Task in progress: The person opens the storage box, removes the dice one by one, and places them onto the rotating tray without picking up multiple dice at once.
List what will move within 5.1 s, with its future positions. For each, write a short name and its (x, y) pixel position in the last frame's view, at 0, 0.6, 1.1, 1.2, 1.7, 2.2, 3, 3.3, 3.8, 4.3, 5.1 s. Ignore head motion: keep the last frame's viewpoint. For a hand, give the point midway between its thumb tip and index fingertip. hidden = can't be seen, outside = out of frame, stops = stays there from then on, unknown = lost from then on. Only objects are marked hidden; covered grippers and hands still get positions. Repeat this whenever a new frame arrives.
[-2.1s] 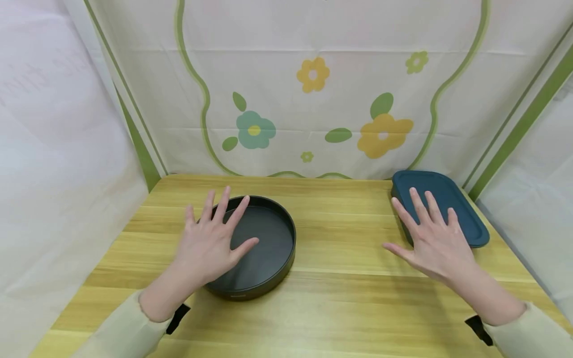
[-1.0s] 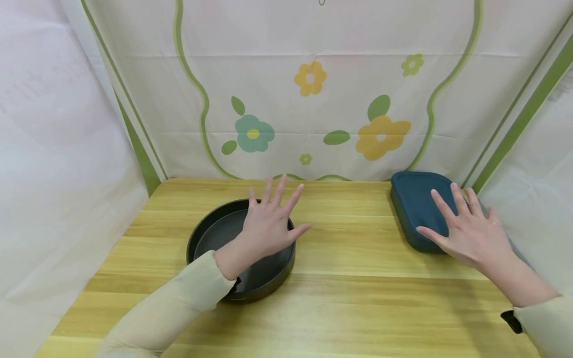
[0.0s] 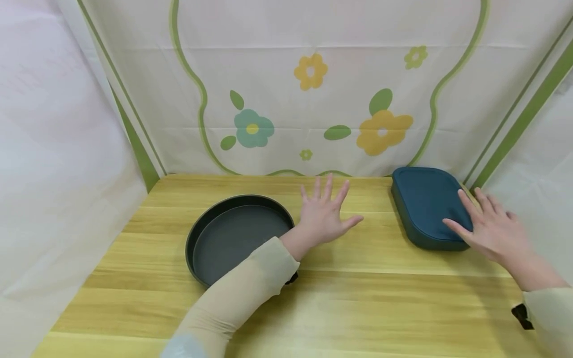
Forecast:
dark blue storage box: (433, 215) (433, 215) (433, 215) (433, 215) (433, 215) (435, 214) (410, 215) (398, 216) (378, 219) (361, 223) (344, 228)
dark blue box lid: (438, 203) (438, 203) (438, 203) (438, 203) (438, 203) (437, 204) (412, 205) (399, 207) (379, 210) (362, 214) (345, 219)
left hand: (358, 200) (387, 208) (407, 211) (410, 212) (419, 214) (418, 216) (392, 218) (378, 219) (355, 224) (336, 228) (318, 236)
right hand: (457, 206) (478, 212) (490, 212) (491, 212) (488, 213) (480, 214) (450, 219) (435, 220) (412, 223) (394, 227) (377, 234)

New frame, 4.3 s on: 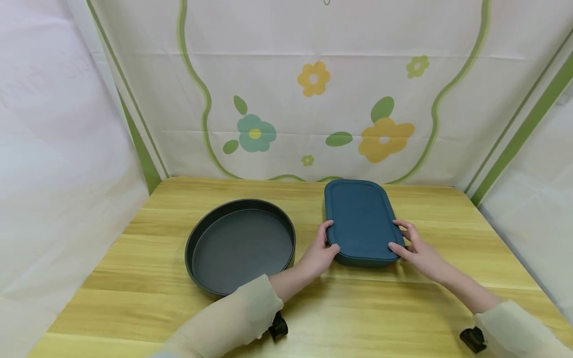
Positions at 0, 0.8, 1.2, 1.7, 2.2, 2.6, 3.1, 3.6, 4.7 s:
dark blue storage box: (362, 229) (344, 233) (344, 234) (345, 235) (346, 234) (346, 234) (346, 235) (346, 234) (347, 230)
dark blue box lid: (363, 220) (345, 224) (345, 226) (346, 226) (346, 226) (346, 226) (347, 224) (348, 220) (368, 196)
left hand: (336, 233) (318, 241) (318, 242) (318, 242) (318, 243) (318, 243) (316, 238) (316, 239) (320, 243)
right hand: (395, 233) (377, 240) (376, 243) (361, 268) (360, 273) (360, 272) (362, 267) (368, 259) (397, 224)

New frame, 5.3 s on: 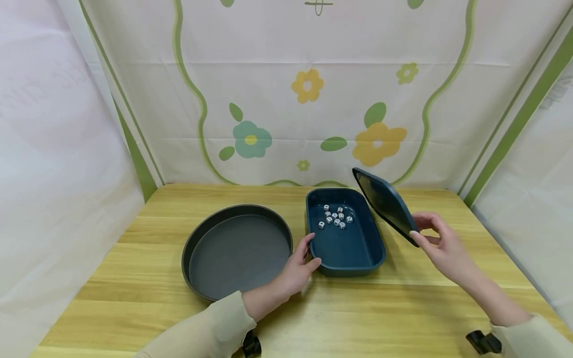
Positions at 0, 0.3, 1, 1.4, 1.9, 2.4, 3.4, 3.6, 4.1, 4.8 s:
dark blue box lid: (386, 205) (402, 206) (422, 215) (426, 227) (422, 236) (417, 239) stops
right hand: (415, 227) (440, 220) (467, 237) (472, 255) (467, 270) (463, 274) (405, 245) (398, 239) (375, 225) (345, 225)

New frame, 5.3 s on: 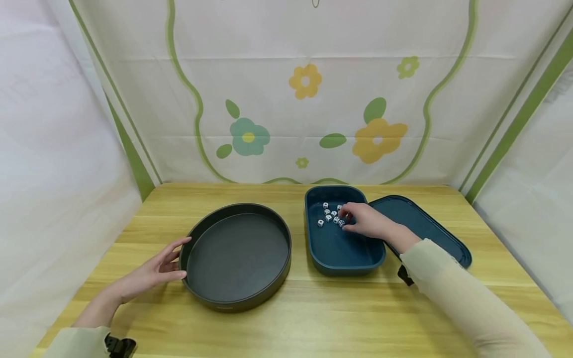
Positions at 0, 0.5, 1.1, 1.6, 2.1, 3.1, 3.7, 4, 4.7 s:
small white die: (342, 223) (339, 226) (330, 239) (330, 240) (315, 227) (241, 254) stops
right hand: (342, 225) (338, 230) (331, 242) (330, 244) (314, 233) (239, 260) (240, 253) (248, 250) (298, 244)

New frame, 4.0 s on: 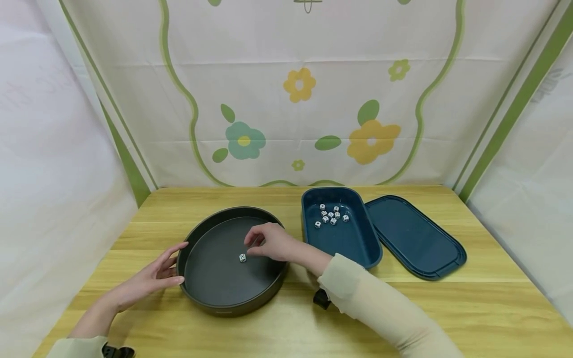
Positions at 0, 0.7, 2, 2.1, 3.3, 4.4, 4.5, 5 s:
small white die: (333, 221) hidden (332, 223) (333, 225) (328, 237) (280, 233) (272, 236) (248, 248)
right hand: (246, 252) (295, 245) (329, 228) (328, 229) (328, 240) (279, 235) (271, 240) (246, 252)

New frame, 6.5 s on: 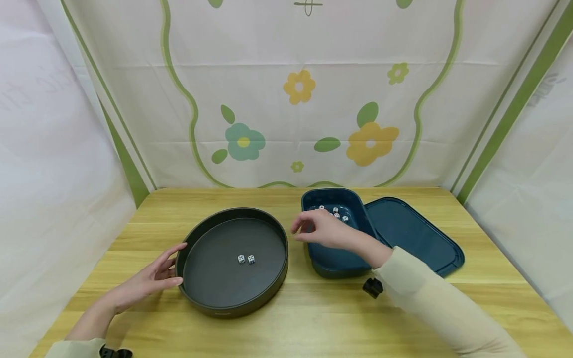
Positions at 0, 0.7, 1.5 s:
right hand: (293, 238) (320, 227) (319, 235)

